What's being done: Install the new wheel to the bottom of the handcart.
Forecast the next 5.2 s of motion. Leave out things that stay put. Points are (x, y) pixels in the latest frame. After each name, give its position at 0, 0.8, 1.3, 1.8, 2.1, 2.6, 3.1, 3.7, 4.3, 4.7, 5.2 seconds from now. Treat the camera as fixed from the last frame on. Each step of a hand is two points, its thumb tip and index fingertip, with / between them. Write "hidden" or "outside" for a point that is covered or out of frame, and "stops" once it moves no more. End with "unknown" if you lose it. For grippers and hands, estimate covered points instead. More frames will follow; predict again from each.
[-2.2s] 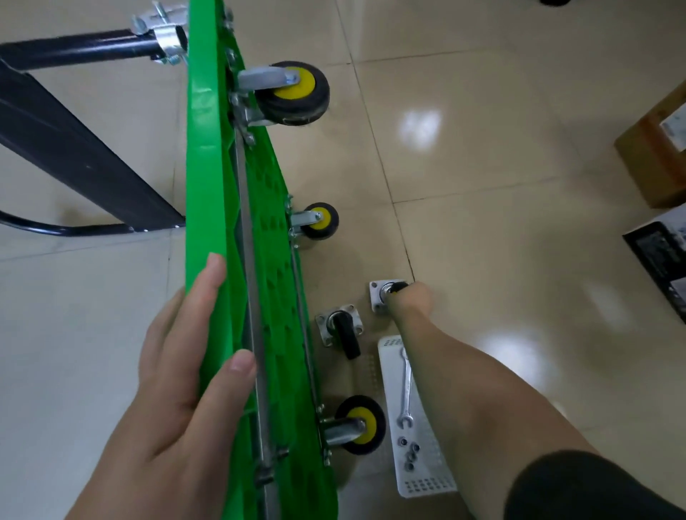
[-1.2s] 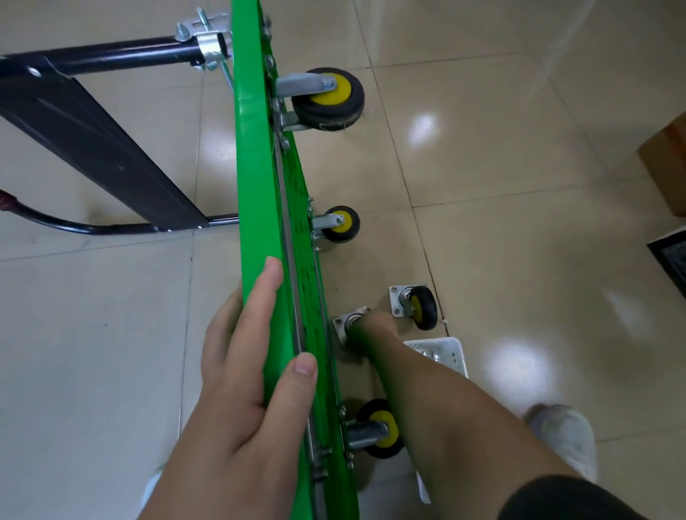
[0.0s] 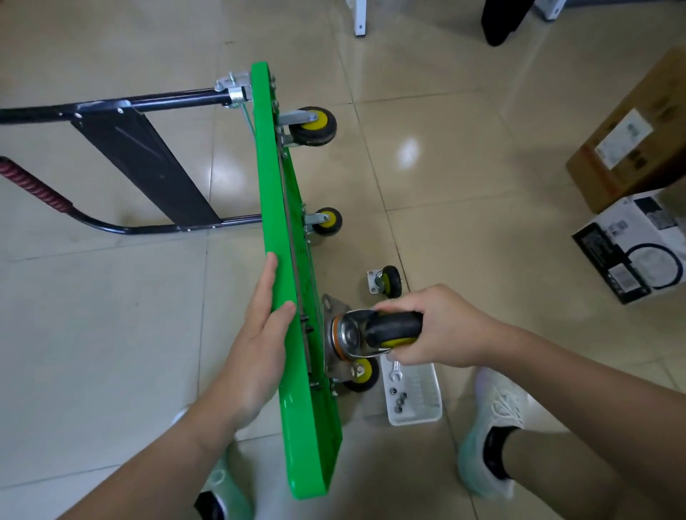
black and yellow swivel caster with orange ring: (373, 332) (355, 341) (346, 346) (341, 348) (340, 349) (339, 348) (340, 348) (343, 347) (350, 340) (346, 346) (344, 344)
left hand: (287, 299)/(273, 248) (294, 317)/(267, 260) (294, 312)/(268, 259) (299, 314)/(271, 258) (294, 315)/(269, 258) (299, 317)/(273, 259) (299, 320)/(291, 283) (299, 314)/(280, 261) stops
right hand: (395, 353)/(365, 324) (375, 356)/(343, 330) (364, 364)/(340, 335) (356, 367)/(334, 334) (353, 368)/(342, 344) (354, 368)/(343, 345) (356, 369)/(345, 347) (357, 367)/(339, 338) (367, 355)/(345, 325) (362, 363)/(345, 335) (359, 360)/(336, 324)

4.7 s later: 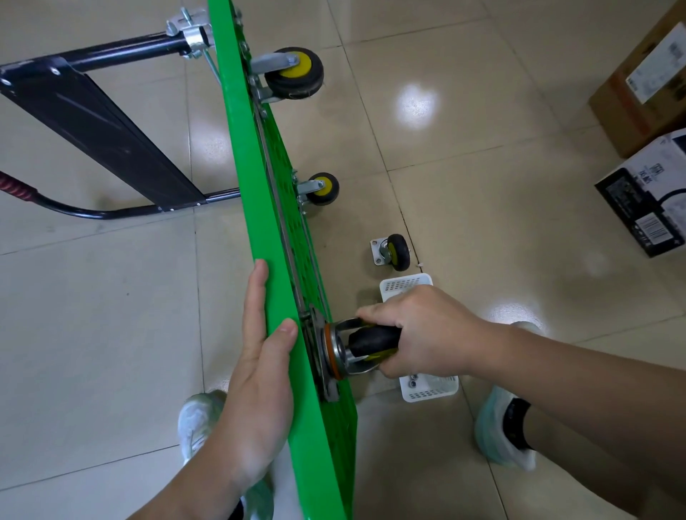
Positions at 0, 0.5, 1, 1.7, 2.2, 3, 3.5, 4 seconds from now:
left hand: (284, 321)/(264, 251) (290, 321)/(264, 250) (290, 321)/(264, 252) (286, 317)/(263, 255) (297, 315)/(264, 253) (294, 319)/(266, 250) stops
right hand: (377, 362)/(354, 329) (373, 359)/(343, 318) (371, 365)/(339, 325) (368, 362)/(341, 324) (372, 361)/(343, 298) (437, 377)/(434, 365) (415, 365)/(410, 367) (412, 366)/(412, 374)

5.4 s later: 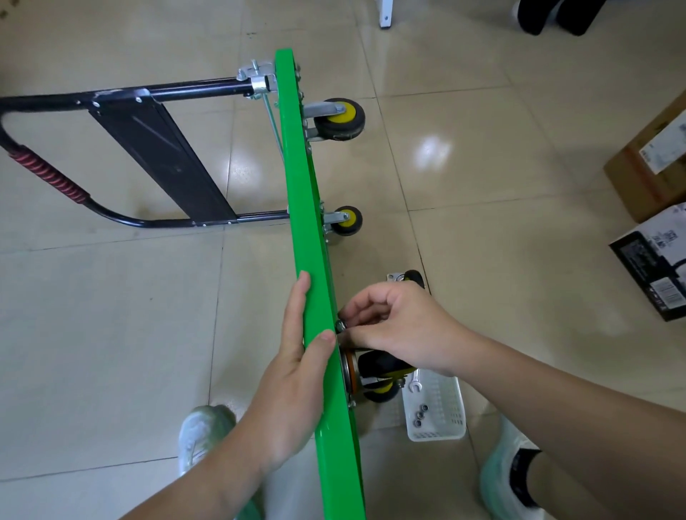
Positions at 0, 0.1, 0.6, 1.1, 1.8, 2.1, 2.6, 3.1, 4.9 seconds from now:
right hand: (337, 340)/(341, 319) (338, 341)/(339, 319) (340, 335)/(337, 319) (341, 337)/(339, 319) (337, 323)/(338, 320) (339, 320)/(337, 327) (340, 321)/(345, 330) (343, 329)/(337, 316) (425, 404)/(428, 408)

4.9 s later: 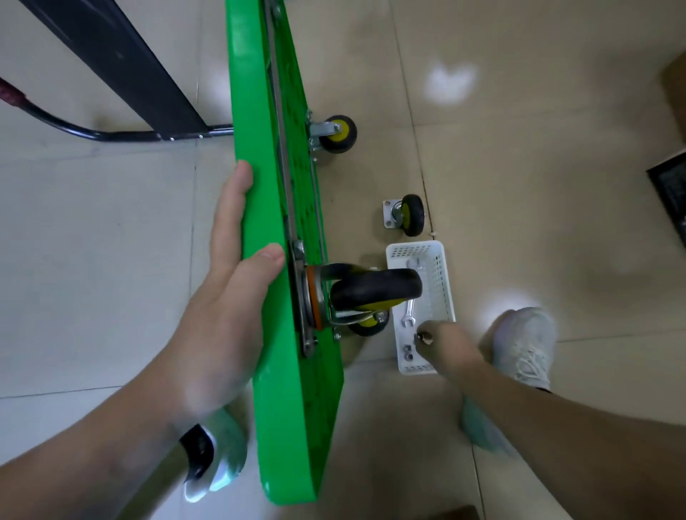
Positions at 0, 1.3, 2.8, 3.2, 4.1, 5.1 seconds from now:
small silver hex nut: (420, 338) (310, 344) stops
small silver hex nut: hidden hidden hidden hidden (410, 349) (359, 386)
left hand: (275, 246)/(239, 152) (267, 241)/(237, 137) (257, 241)/(222, 133) (261, 238)/(221, 121) (269, 249)/(237, 151) (263, 244)/(234, 139)
right hand: (418, 338)/(421, 342) (308, 345)/(307, 353) (422, 374)/(418, 363) (432, 345)/(429, 340) (416, 346)/(415, 350) (357, 420)/(355, 378)

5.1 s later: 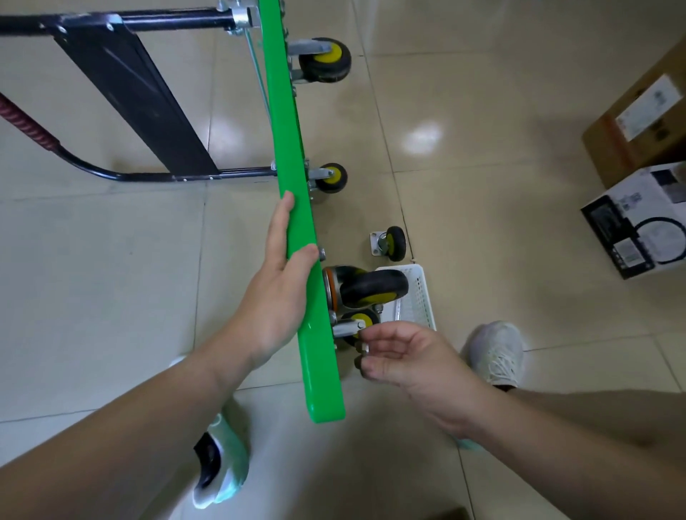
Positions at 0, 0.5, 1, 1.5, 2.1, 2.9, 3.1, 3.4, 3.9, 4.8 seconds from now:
small silver hex nut: (364, 348) (354, 341) (335, 320) (333, 327) (335, 321) (334, 327) (334, 327) (333, 328) (333, 328) hidden
left hand: (310, 245)/(291, 186) (308, 244)/(294, 186) (308, 246)/(295, 188) (309, 245)/(294, 184) (313, 247)/(302, 188) stops
right hand: (364, 373)/(362, 343) (351, 354)/(350, 332) (330, 329)/(328, 323) (333, 336)/(333, 325) (331, 319)/(329, 327) (333, 328)/(326, 325) (333, 322)/(326, 332) (337, 313)/(333, 343) (332, 332)/(330, 327) (328, 321)/(324, 329)

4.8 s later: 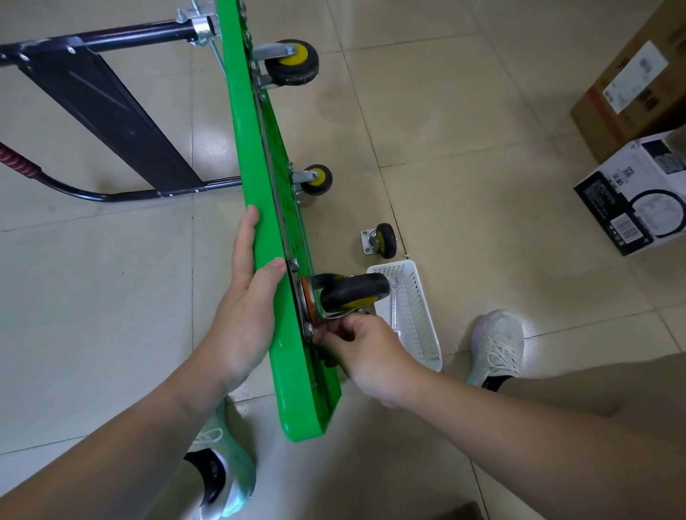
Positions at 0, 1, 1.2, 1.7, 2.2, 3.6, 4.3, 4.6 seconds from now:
small silver hex nut: hidden (324, 335) (335, 335) (316, 246) hidden hidden hidden hidden
right hand: (309, 330)/(307, 338) (320, 338)/(316, 342) (333, 342)/(331, 340) (312, 251)/(314, 246) (303, 279)/(304, 278) (293, 270)/(306, 279) stops

